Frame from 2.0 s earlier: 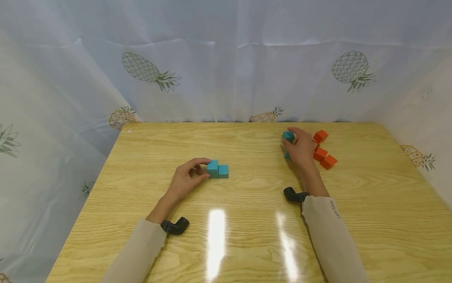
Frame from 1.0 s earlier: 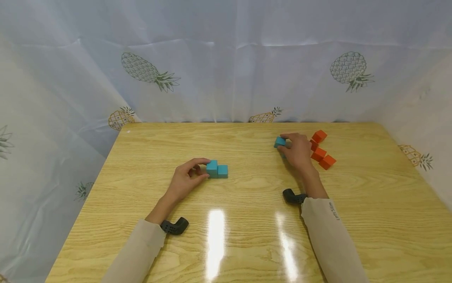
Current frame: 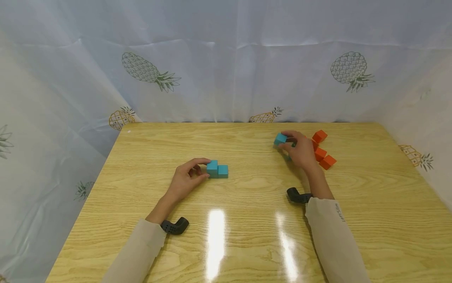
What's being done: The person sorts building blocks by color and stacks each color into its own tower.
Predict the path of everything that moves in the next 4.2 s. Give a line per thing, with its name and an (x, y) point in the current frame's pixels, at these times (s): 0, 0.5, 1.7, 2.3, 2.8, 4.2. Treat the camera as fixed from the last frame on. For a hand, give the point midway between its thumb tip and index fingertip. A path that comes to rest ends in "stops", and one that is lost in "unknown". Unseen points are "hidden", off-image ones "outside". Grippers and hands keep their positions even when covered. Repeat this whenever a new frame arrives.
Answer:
blue cube block: (280, 140) (270, 138) (242, 152) (231, 160) (226, 165) (223, 167)
right hand: (282, 138) (272, 137) (243, 151) (231, 161) (225, 166) (223, 168)

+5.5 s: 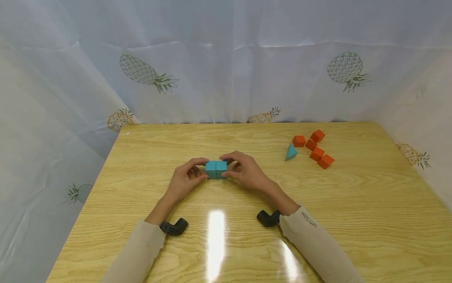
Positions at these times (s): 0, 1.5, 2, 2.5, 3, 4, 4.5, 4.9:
blue triangular block: (291, 152) (291, 152) (291, 151) (292, 152) (289, 151) (281, 155) stops
right hand: (221, 168) (285, 146) (295, 147) (294, 149) (290, 150) (282, 155) stops

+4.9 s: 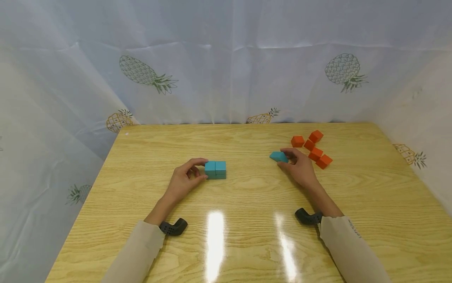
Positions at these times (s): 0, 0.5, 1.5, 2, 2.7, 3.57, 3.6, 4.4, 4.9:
blue triangular block: (279, 156) (276, 154) (259, 151) (240, 151) (218, 161) (215, 162) stops
right hand: (281, 157) (278, 154) (262, 150) (241, 151) (219, 161) (215, 163) stops

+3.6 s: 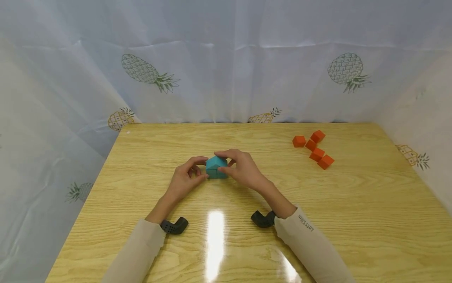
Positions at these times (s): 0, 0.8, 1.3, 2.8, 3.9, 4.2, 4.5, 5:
left hand: (206, 169) (206, 169) (206, 168) (203, 165) (260, 174) (278, 173) (289, 175) (302, 178)
right hand: (216, 163) (216, 163) (215, 163) (221, 156) (298, 157) (313, 159) (325, 159) (335, 159)

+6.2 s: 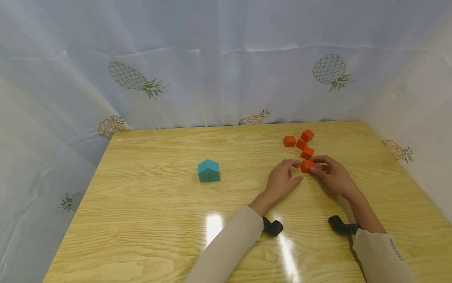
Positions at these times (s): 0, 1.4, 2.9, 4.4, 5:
red cube block: (307, 167) (276, 167) (255, 169) stops
left hand: (304, 171) (275, 167) (252, 169) stops
right hand: (314, 165) (281, 167) (257, 168) (285, 156) (311, 150)

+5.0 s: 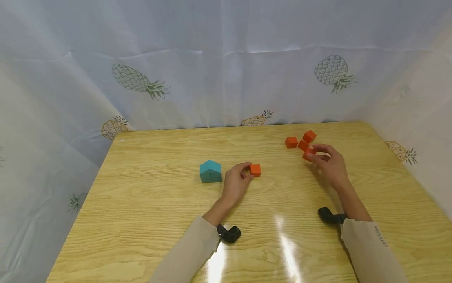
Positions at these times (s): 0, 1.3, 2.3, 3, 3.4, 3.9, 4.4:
red cube block: (309, 154) (311, 154) (297, 157) (282, 162) (274, 164) (268, 169) (266, 169)
right hand: (313, 151) (318, 153) (302, 157) (286, 161) (279, 164) (272, 168) (269, 170)

